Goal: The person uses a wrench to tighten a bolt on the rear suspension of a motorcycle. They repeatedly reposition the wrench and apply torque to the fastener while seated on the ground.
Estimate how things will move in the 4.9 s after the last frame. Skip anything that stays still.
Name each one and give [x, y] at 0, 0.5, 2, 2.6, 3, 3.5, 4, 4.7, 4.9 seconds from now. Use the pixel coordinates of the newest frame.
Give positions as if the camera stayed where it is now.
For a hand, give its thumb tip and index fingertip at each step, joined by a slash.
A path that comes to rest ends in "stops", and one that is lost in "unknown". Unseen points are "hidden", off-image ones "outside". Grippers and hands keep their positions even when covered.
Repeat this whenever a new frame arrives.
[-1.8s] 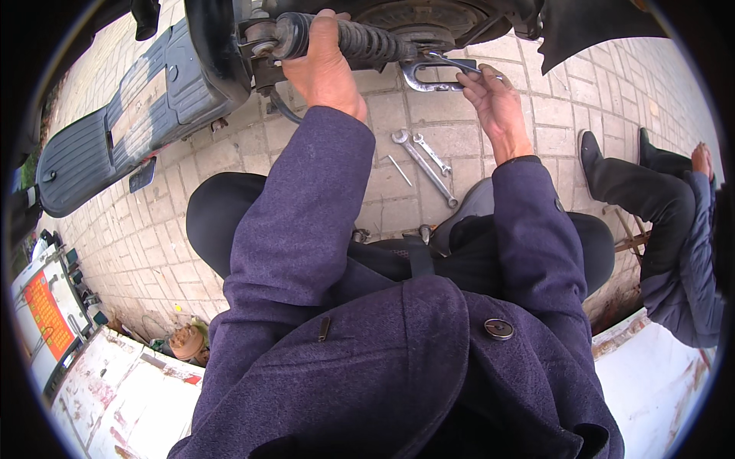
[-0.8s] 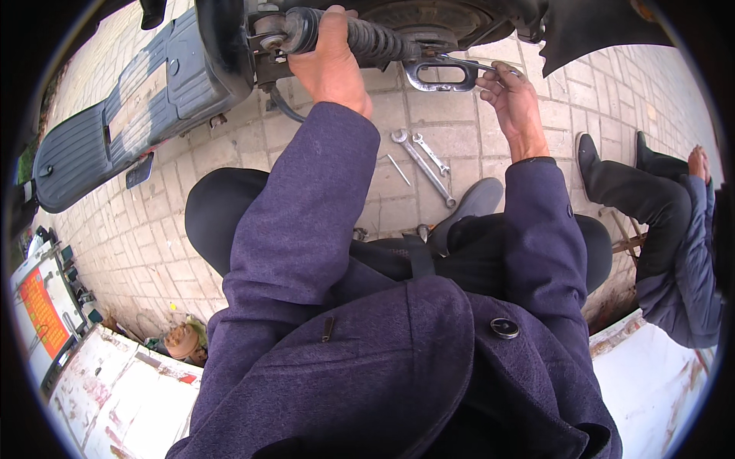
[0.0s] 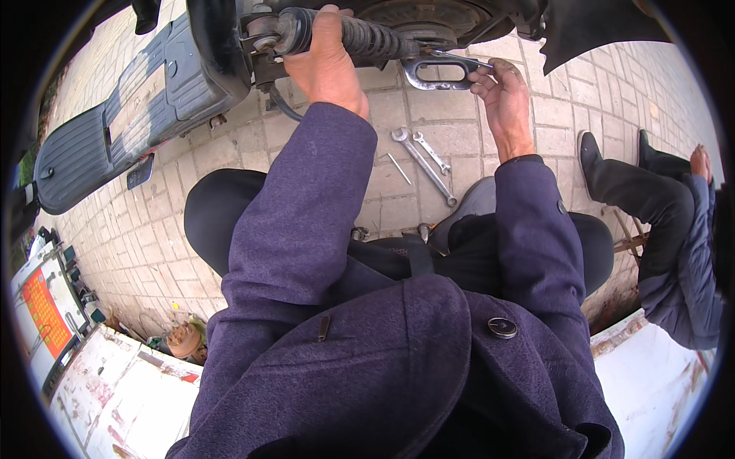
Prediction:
right hand: [499, 66]/[488, 60] [498, 56]/[489, 53] [497, 69]/[484, 64] [488, 72]/[474, 66] [486, 77]/[472, 71] [484, 79]/[471, 72] [494, 59]/[483, 53] [493, 55]/[484, 49] [506, 71]/[493, 66]

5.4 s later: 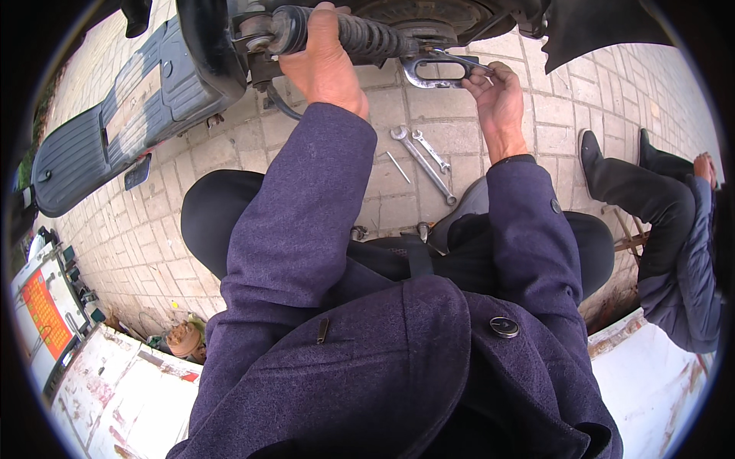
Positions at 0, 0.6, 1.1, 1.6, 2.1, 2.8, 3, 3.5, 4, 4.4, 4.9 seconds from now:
silver open-ended wrench: [466, 62] [461, 49] [449, 75] [438, 98] [435, 108] [444, 110] [443, 104] [445, 105] [443, 109] [467, 104] [438, 99]
left hand: [319, 10]/[308, 4] [321, 8]/[313, 4] [320, 10]/[311, 6] [323, 8]/[310, 4] [326, 10]/[316, 7] [322, 11]/[313, 9] [321, 13]/[312, 12] [320, 15]/[311, 14] [318, 13]/[307, 13] [339, 16]/[322, 18] [410, 89]/[418, 92]
right hand: [500, 69]/[487, 62] [476, 50]/[467, 46] [404, 56]/[406, 46] [461, 65]/[449, 63] [432, 49]/[419, 54] [426, 46]/[424, 52] [427, 49]/[418, 56] [426, 50]/[417, 58] [424, 50]/[419, 57] [483, 59]/[463, 59] [482, 81]/[459, 85]

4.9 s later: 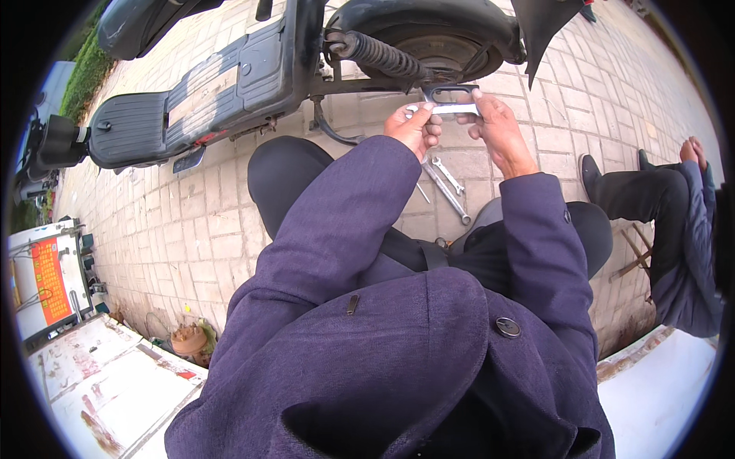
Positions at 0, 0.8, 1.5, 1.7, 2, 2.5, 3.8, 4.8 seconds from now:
silver open-ended wrench: [448, 109] [469, 93] [467, 84] [466, 83] [462, 77] [449, 71] [471, 84] [473, 94]
left hand: [428, 102]/[434, 106] [427, 97]/[427, 99] [438, 82]/[446, 85] [438, 84]/[445, 85] [438, 85]/[445, 84] [439, 86]/[446, 85] [446, 87]/[452, 87] [443, 88]/[445, 88]
right hand: [477, 91]/[462, 99] [495, 98]/[495, 95] [486, 87]/[483, 82] [484, 85]/[482, 79] [467, 74]/[470, 69] [454, 63]/[456, 55] [492, 89]/[491, 84] [484, 99]/[489, 100]

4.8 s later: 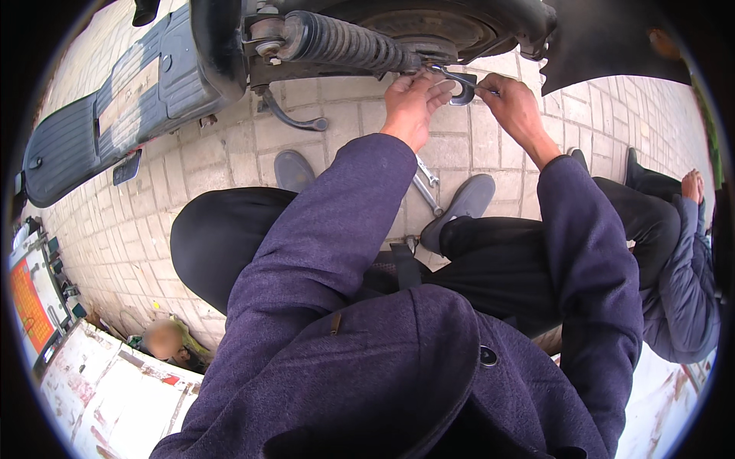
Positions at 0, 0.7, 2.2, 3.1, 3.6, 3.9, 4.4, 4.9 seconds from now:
silver open-ended wrench: [466, 81] [468, 77] [491, 90] [498, 100] [500, 100] [499, 100] [520, 127] [526, 136]
left hand: [429, 72]/[430, 70] [427, 70]/[432, 70] [429, 63]/[433, 69] [429, 63]/[433, 71] [425, 61]/[436, 71] [417, 60]/[428, 70] [410, 56]/[423, 66] [402, 56]/[421, 66]
right hand: [480, 91]/[485, 91] [485, 82]/[487, 79] [511, 93]/[511, 89] [514, 101]/[514, 99] [514, 102]/[516, 101] [513, 102]/[515, 100] [535, 119]/[537, 120] [541, 130]/[544, 132]

